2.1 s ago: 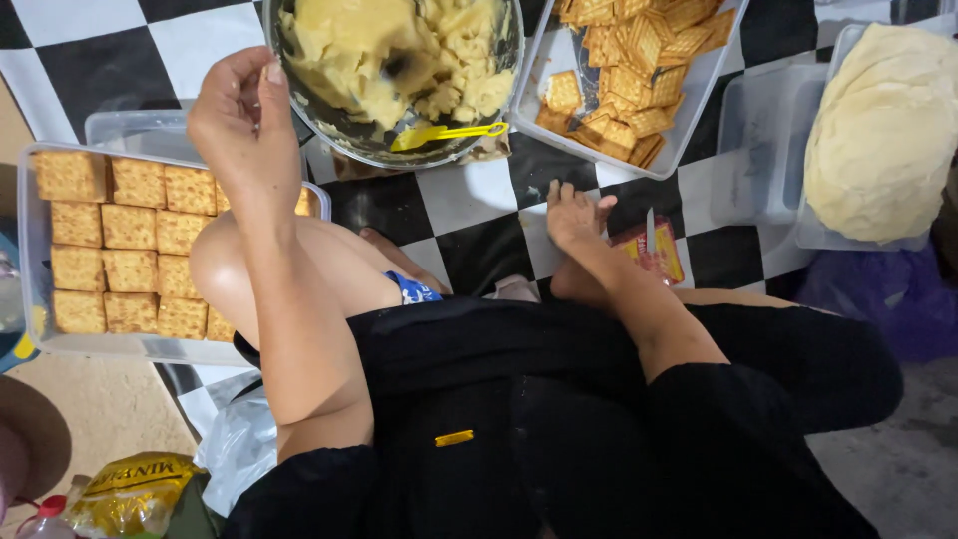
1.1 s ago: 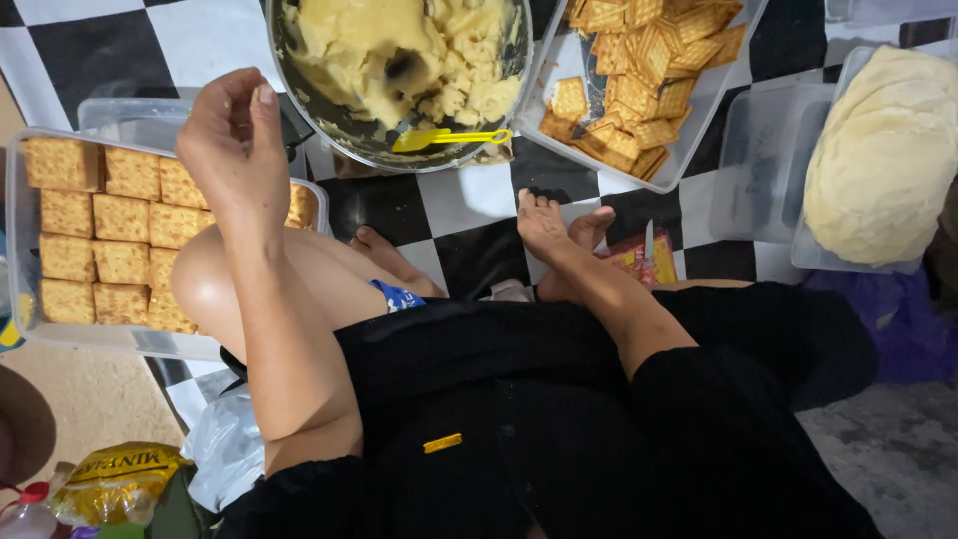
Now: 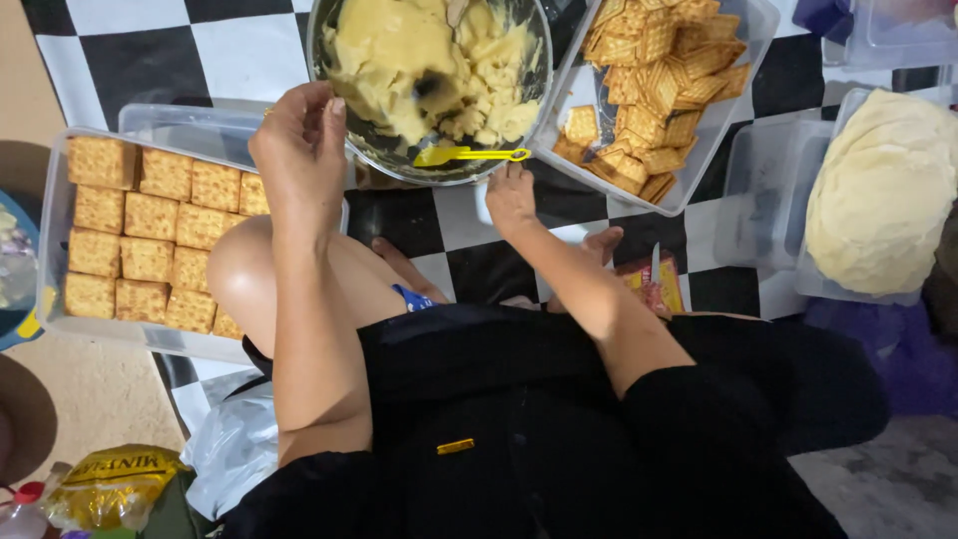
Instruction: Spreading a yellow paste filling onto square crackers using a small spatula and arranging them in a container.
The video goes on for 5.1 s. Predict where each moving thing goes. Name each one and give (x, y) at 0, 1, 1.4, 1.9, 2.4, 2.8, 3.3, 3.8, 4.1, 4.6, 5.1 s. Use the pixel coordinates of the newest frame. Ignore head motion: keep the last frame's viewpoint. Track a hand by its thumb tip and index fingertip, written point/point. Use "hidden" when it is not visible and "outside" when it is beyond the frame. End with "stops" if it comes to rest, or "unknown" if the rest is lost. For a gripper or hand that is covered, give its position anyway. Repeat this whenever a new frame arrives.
left hand: (337, 109)/(328, 94) (349, 122)/(338, 101) (349, 128)/(337, 102) (357, 120)/(345, 100) (373, 123)/(367, 102) (362, 128)/(353, 108) (362, 131)/(351, 110) (379, 119)/(371, 96) (372, 120)/(362, 96) stops
right hand: (497, 189)/(500, 180) (489, 206)/(488, 194) (518, 198)/(508, 173) (543, 202)/(538, 190) (558, 238)/(560, 216) (537, 235)/(546, 216) (550, 236)/(522, 215) (550, 246)/(592, 241) (535, 259)/(537, 251) (527, 249)/(517, 238) (514, 185)/(507, 163)

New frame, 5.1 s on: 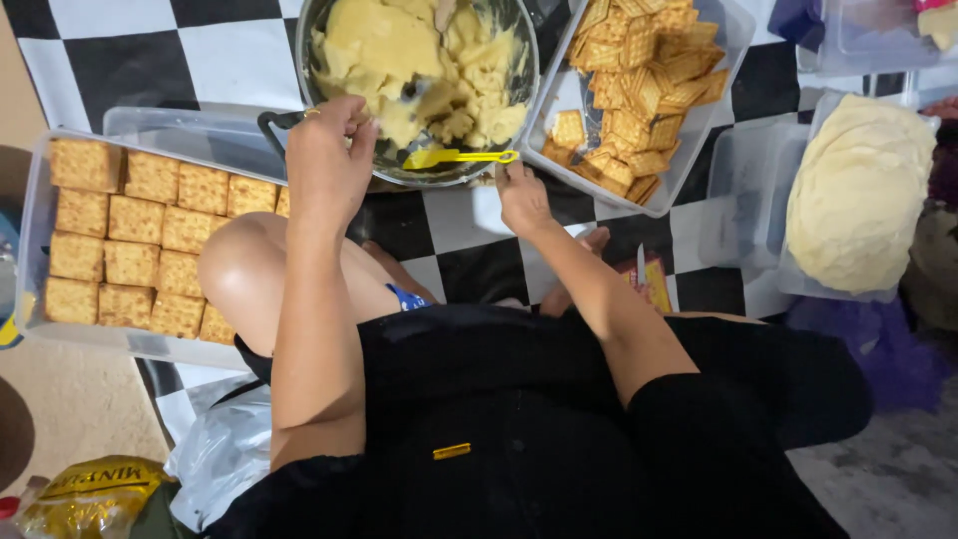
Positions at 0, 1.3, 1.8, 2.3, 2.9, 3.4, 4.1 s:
left hand: (370, 130)/(361, 109) (378, 142)/(368, 117) (391, 146)/(379, 124) (385, 142)/(377, 116) (387, 144)/(378, 117) (397, 146)/(388, 117) (404, 143)/(392, 121)
right hand: (507, 193)/(500, 171) (517, 213)/(512, 172) (523, 207)/(503, 192) (565, 244)/(550, 214) (528, 240)/(519, 217) (553, 252)/(536, 220) (553, 222)/(537, 204)

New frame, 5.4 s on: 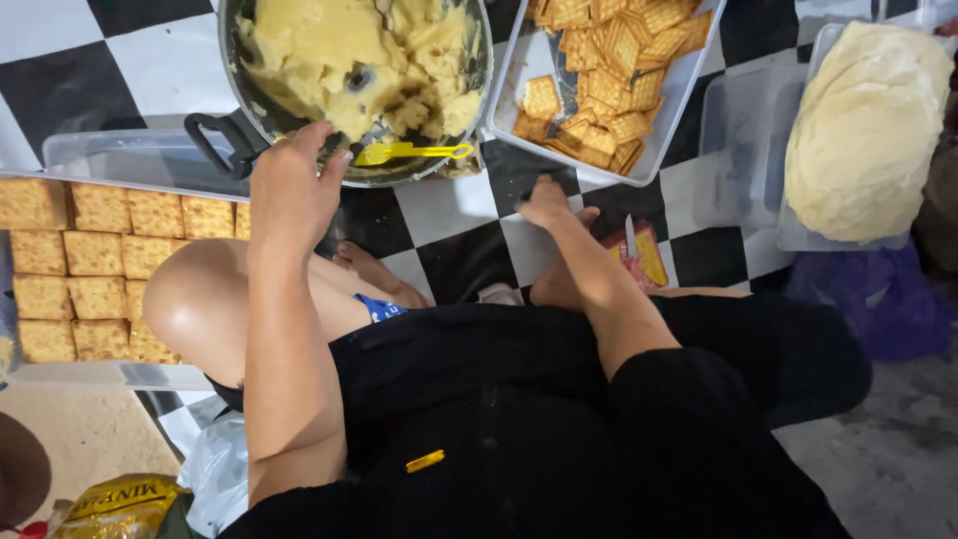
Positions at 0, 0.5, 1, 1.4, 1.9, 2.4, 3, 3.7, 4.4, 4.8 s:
left hand: (348, 158)/(332, 130) (356, 163)/(339, 134) (359, 164)/(343, 134) (359, 160)/(342, 131) (346, 168)/(331, 144) (322, 176)/(302, 151) (318, 179)/(299, 156) (394, 247)/(364, 207) (385, 172)/(370, 144) (420, 173)/(409, 136)
right hand: (518, 197)/(541, 187) (475, 258)/(498, 197) (470, 247)/(489, 187) (474, 235)/(492, 181) (466, 179)/(461, 157) (469, 170)/(474, 163) (403, 162)/(408, 160) (517, 175)/(522, 146) (604, 32)/(612, 19) (620, 8)/(622, 14)

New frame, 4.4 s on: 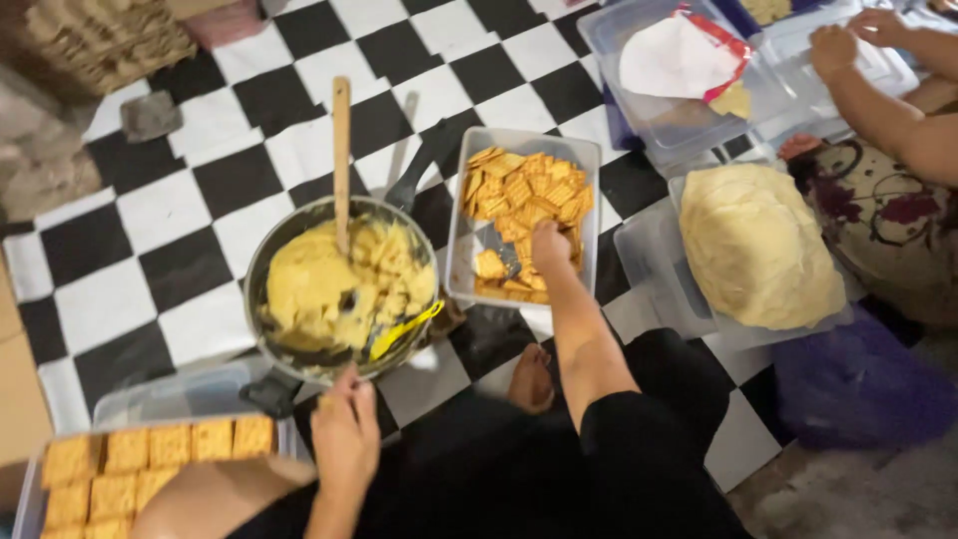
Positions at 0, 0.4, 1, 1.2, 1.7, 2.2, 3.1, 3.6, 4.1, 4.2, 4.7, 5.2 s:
small yellow spatula: (404, 328) (404, 328) (404, 328) (404, 328) (416, 342) (411, 295) (402, 272) (409, 285) (401, 283) (402, 280) (396, 307) (378, 340)
square golden cracker: hidden hidden (360, 324) (334, 353) (201, 375) (210, 383) (204, 380) (201, 379) (197, 382) (198, 379) (203, 375) (209, 371)
left hand: (364, 390)/(353, 370) (393, 384)/(381, 358) (326, 330)/(360, 322) (316, 358)/(316, 357) (202, 392)/(195, 384) (200, 392)/(200, 386) (194, 390)/(195, 384) (191, 388)/(192, 381) (187, 390)/(188, 382) (187, 388)/(189, 381) (193, 384)/(192, 375) (198, 382)/(199, 373)
right hand: (544, 237)/(547, 227) (548, 221)/(551, 224) (372, 331)/(363, 327) (346, 367)/(328, 356) (429, 330)/(433, 334) (414, 295)/(420, 290) (399, 273)/(409, 260) (395, 298)/(414, 289) (402, 281)/(410, 272) (399, 282)/(410, 271) (391, 318)/(408, 308) (368, 346)/(392, 338)

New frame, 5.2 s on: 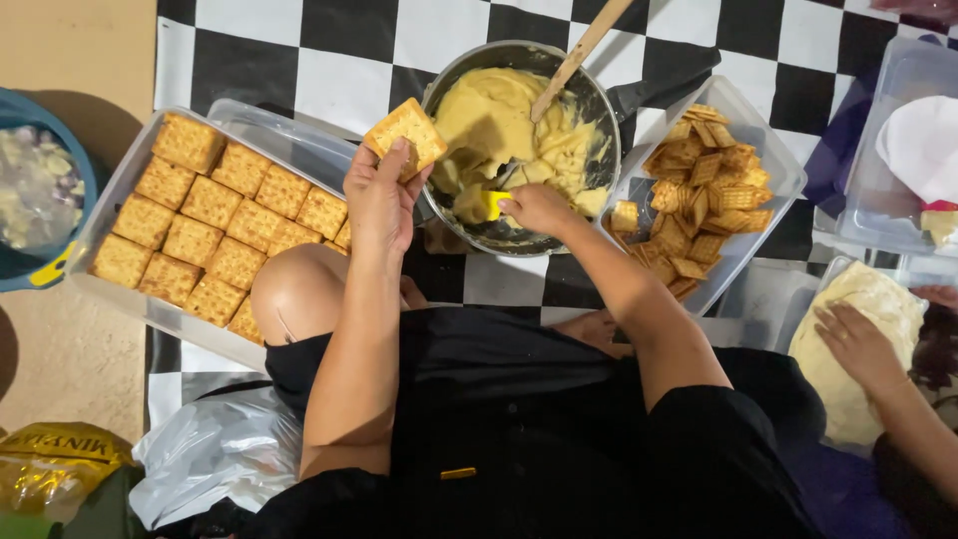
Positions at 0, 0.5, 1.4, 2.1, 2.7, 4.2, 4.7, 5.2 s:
small yellow spatula: (506, 205) (501, 209) (569, 150) (552, 185) (583, 202) (646, 192) (582, 202) (577, 196)
square golden cracker: (406, 139) (402, 131) (458, 138) (515, 144) (517, 147) (497, 143) (507, 161) (508, 165)
left hand: (396, 144)/(390, 134) (393, 137)/(385, 121) (456, 158)/(448, 130) (503, 179)/(512, 132) (499, 182)/(508, 129) (453, 130)/(471, 118) (469, 142)/(488, 134) (472, 150)/(488, 141)
right hand: (501, 206)/(517, 212) (500, 207)/(509, 223) (568, 172)/(568, 162) (568, 221)/(564, 201) (597, 222)/(595, 207) (646, 214)/(650, 174) (587, 220)/(594, 194) (582, 217)/(586, 191)

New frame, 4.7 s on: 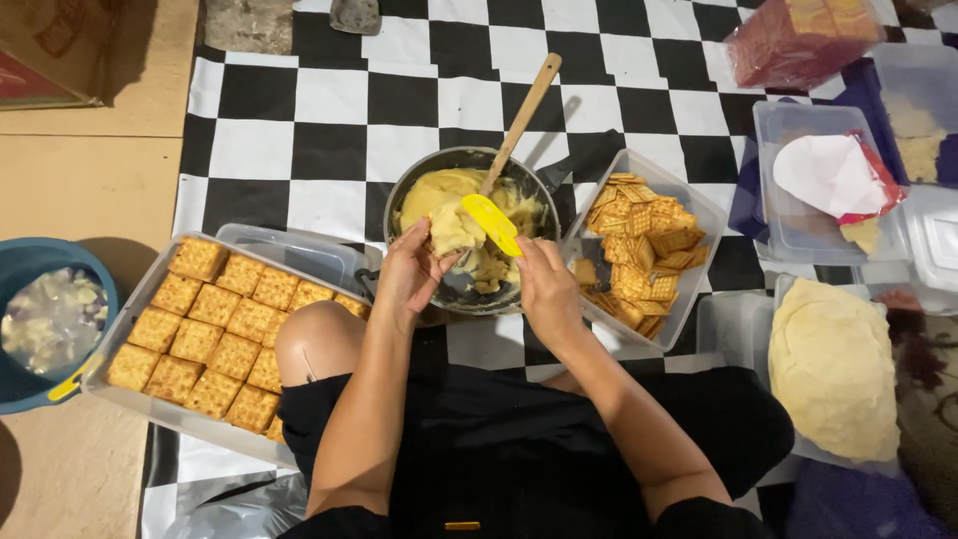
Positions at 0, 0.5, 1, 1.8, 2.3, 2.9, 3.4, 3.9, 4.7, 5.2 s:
small yellow spatula: (509, 243) (506, 241) (506, 258) (503, 298) stops
square golden cracker: (454, 232) (457, 236) (454, 245) (433, 247) (445, 250) (446, 260) (458, 259) (464, 260) stops
square golden cracker: hidden hidden hidden hidden (590, 242) (481, 263) (476, 259) (471, 274) stops
left hand: (420, 221)/(435, 214) (424, 228)/(437, 221) (420, 234)/(434, 228) (400, 239)/(416, 234) (417, 244)/(429, 239) (387, 234)/(443, 242) (471, 268)/(459, 249) (481, 285)/(463, 252) stops
right hand: (517, 257)/(516, 235) (514, 257)/(512, 236) (518, 262)/(516, 252) (604, 318)/(607, 308) (604, 250)/(605, 243) (494, 258)/(500, 235) (482, 264)/(496, 257) (477, 291)/(488, 252) (473, 290)/(485, 266) (473, 290)/(489, 270)

